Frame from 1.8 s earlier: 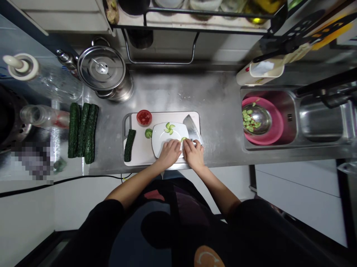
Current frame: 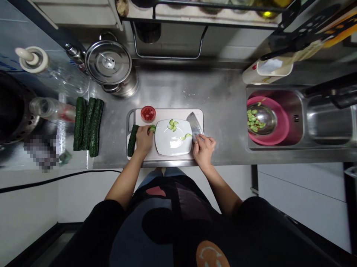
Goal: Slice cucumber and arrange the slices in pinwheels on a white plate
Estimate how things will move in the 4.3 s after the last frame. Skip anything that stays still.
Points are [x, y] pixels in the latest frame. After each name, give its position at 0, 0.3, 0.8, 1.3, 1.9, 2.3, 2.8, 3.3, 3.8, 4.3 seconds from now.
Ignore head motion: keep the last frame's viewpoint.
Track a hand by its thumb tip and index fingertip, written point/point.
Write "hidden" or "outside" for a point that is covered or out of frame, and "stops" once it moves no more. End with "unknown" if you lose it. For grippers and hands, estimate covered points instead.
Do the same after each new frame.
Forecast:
thin cucumber slice: [152, 129] [151, 128] [149, 130] [183, 142] [187, 136] stops
left hand: [151, 130]/[152, 128] [150, 130]/[149, 126] [152, 127]/[148, 128] [184, 145]/[180, 142] [184, 138]/[185, 139] stops
right hand: [197, 142]/[192, 137] [195, 143]/[191, 138] [188, 141]/[183, 138] [186, 142]/[187, 143] [190, 140]/[188, 142] [189, 139]/[185, 141] [187, 140]/[185, 141] [187, 140]/[184, 141] [190, 142]/[186, 141] [186, 146]/[182, 142]

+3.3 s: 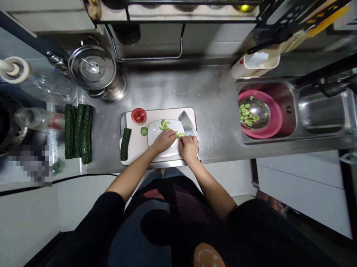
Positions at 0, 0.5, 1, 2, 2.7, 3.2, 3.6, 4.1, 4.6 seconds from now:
thin cucumber slice: [144, 131] [144, 131] [144, 131] [144, 131] [144, 131] [143, 131] [140, 131] [142, 132] [164, 147]
left hand: [176, 138]/[177, 140] [175, 138]/[176, 140] [175, 140]/[177, 140] [174, 141]/[174, 142] [143, 133]/[144, 131] [142, 132]/[144, 132] [136, 132]/[139, 131] [137, 132]/[140, 131] [165, 148]/[163, 146]
right hand: [180, 140]/[178, 142] [183, 142]/[180, 141] [180, 146]/[176, 142] [182, 143]/[179, 137] [175, 148]/[171, 143] [172, 151]/[168, 146] [169, 149]/[163, 146] [167, 149]/[161, 146] [167, 147]/[164, 146]

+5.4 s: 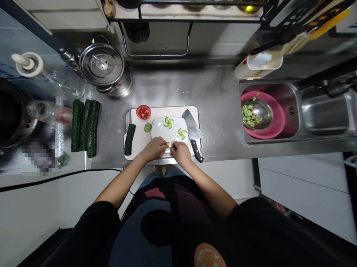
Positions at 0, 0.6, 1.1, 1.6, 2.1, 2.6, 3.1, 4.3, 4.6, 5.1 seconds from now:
thin cucumber slice: [148, 128] [148, 128] [148, 128] [148, 128] [148, 128] [148, 128] [148, 128] [148, 128] [147, 127] [165, 146]
left hand: [165, 148]/[168, 148] [163, 152]/[169, 148] [163, 151]/[169, 148] [162, 152]/[169, 147] [163, 151]/[169, 147] [162, 152]/[170, 147] [162, 147]/[167, 144] [147, 129]/[145, 128] [147, 130]/[146, 130] [166, 146]/[161, 144]
right hand: [173, 148]/[170, 149] [172, 157]/[168, 152] [173, 157]/[168, 152] [176, 157]/[170, 151] [174, 156]/[168, 152] [174, 156]/[168, 152] [173, 157]/[167, 152] [174, 157]/[169, 151] [174, 156]/[169, 151] [169, 146]/[167, 143]

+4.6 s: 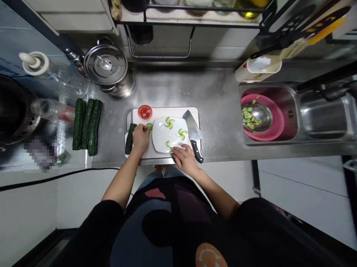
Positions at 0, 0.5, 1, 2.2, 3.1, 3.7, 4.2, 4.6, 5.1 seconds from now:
thin cucumber slice: [148, 127] [166, 145] [170, 146] [170, 146] [170, 146] [167, 147] stops
thin cucumber slice: hidden [149, 126] [149, 126] [149, 126] [149, 126] [149, 126] [149, 126] [148, 127] [161, 137]
left hand: [149, 130]/[147, 130] [167, 145]/[161, 144] [166, 148]/[167, 148] [165, 152]/[170, 153] [167, 154]/[171, 151] [162, 149]/[166, 148] [148, 127]/[148, 126] [149, 126]/[145, 127] [162, 137]/[158, 136]
right hand: [175, 156]/[170, 151] [170, 145]/[168, 142] [173, 145]/[173, 145] [173, 144]/[170, 145] [174, 151]/[170, 146] [176, 150]/[171, 145] [175, 152]/[170, 147] [175, 148]/[169, 145] [162, 135]/[163, 134]

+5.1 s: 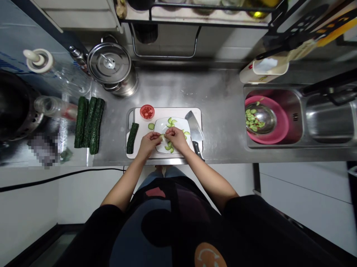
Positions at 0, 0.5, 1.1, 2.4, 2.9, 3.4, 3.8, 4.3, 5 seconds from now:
thin cucumber slice: [151, 126] [151, 126] [151, 126] [151, 126] [151, 126] [151, 126] [151, 126] [151, 126] [162, 146]
left hand: [164, 137]/[159, 136] [159, 139]/[162, 141] [160, 144]/[162, 139] [163, 147]/[160, 137] [163, 146]/[161, 136] [162, 148]/[159, 139] [154, 141]/[155, 135] [150, 126]/[151, 125] [164, 152]/[160, 147]
right hand: [164, 135]/[165, 134] [164, 133]/[161, 135] [165, 137]/[163, 138] [166, 142]/[160, 136] [166, 142]/[160, 136] [167, 143]/[162, 137] [168, 142]/[162, 137] [167, 147]/[163, 142] [163, 147]/[162, 147]

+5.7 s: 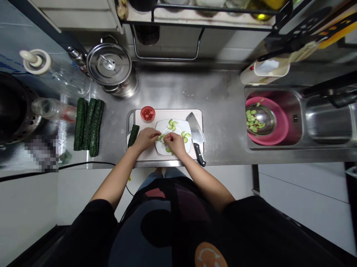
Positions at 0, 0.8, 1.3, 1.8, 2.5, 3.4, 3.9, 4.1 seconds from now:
left hand: [157, 136]/[161, 136] [160, 135]/[161, 136] [159, 136]/[161, 136] [157, 137]/[159, 138] [156, 139]/[160, 139] [143, 114]/[145, 113] [145, 113]/[147, 113] [145, 112]/[146, 114]
right hand: [165, 139]/[164, 140] [164, 139]/[162, 139] [163, 138]/[162, 139] [162, 151]/[160, 143] [163, 151]/[160, 143] [177, 143]/[173, 146] stops

